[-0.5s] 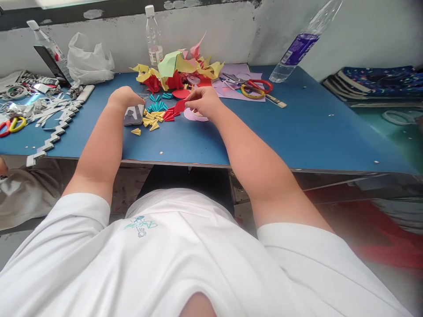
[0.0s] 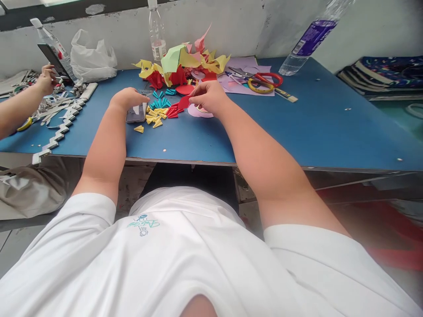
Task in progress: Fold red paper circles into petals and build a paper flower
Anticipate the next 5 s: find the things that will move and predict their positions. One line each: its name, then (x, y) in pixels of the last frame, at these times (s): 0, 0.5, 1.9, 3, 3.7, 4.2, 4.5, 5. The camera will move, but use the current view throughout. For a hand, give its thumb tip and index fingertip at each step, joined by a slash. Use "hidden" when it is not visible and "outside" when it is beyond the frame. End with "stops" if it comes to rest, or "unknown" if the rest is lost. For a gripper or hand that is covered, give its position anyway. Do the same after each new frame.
folded red paper circle: (184, 101) (185, 101) (185, 102) (190, 88) (189, 88) (189, 86) (188, 85) (191, 89)
left hand: (148, 102)/(138, 100) (149, 102)/(142, 103) (141, 115)/(133, 95) (193, 90)/(192, 85) (196, 92)/(187, 93) (195, 92)/(188, 94) (194, 86)/(186, 94) (200, 94)/(194, 95)
right hand: (177, 100)/(193, 97) (179, 105)/(194, 97) (182, 101)/(192, 98) (194, 91)/(199, 86) (193, 90)/(197, 85) (193, 85)/(199, 85) (190, 86)/(199, 85) (194, 77)/(204, 77)

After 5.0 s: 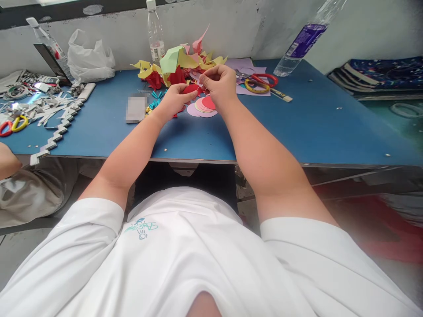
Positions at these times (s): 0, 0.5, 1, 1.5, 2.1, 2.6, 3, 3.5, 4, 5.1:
folded red paper circle: (191, 89) (189, 86) (188, 82) stops
left hand: (199, 94)/(194, 94) (197, 93)/(189, 91) (195, 86)/(185, 90) (192, 83)/(186, 88) (197, 90)/(187, 86) (194, 81)/(185, 84) (195, 85)/(187, 85) (193, 83)/(185, 81) (194, 87)/(187, 90) (195, 88)/(188, 91)
right hand: (193, 77)/(203, 77) (188, 79)/(198, 86) (186, 76)/(198, 80) (188, 71)/(198, 81) (193, 76)/(196, 80) (186, 78)/(198, 80) (188, 76)/(197, 79) (189, 83)/(196, 75) (191, 84)/(195, 78) (185, 81)/(194, 85)

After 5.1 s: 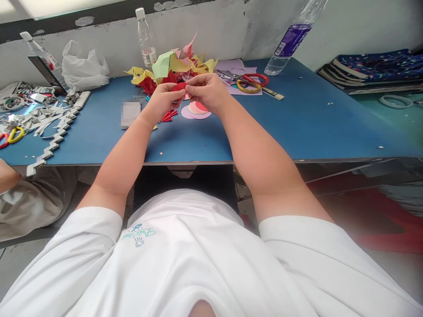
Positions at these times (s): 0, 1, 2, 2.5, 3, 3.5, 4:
left hand: (187, 92)/(180, 96) (185, 96)/(177, 98) (183, 92)/(175, 99) (181, 92)/(177, 96) (183, 92)/(174, 96) (182, 90)/(173, 97) (181, 93)/(171, 98)

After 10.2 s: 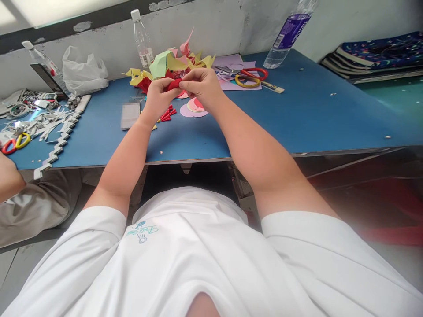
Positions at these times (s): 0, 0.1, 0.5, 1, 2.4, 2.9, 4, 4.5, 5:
folded red paper circle: (174, 85) (174, 84) (175, 82) (175, 82) (174, 79) (174, 80) (176, 75) stops
left hand: (187, 87)/(173, 97) (187, 87)/(172, 97) (183, 88)/(175, 96) (189, 87)/(173, 95) (186, 82)/(173, 77) (188, 84)/(177, 78) (187, 81)/(174, 89) (184, 78)/(179, 85) (186, 69)/(174, 91)
right hand: (176, 85)/(183, 85) (174, 84)/(183, 85) (174, 80)/(183, 83) (174, 81)/(184, 83) (174, 80)/(181, 82) (172, 80)/(184, 84) (173, 73)/(185, 79) stops

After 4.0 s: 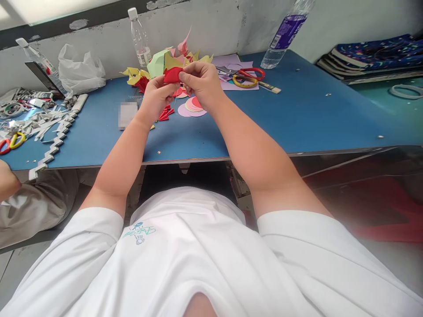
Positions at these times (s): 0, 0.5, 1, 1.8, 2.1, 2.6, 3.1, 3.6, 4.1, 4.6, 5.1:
left hand: (184, 80)/(172, 88) (182, 77)/(176, 85) (183, 68)/(172, 90) (184, 74)/(174, 88) (181, 73)/(172, 89) (187, 75)/(173, 92) (186, 79)/(173, 92) (189, 78)/(177, 91) (186, 74)/(174, 93) (189, 78)/(173, 95) (186, 81)/(173, 96)

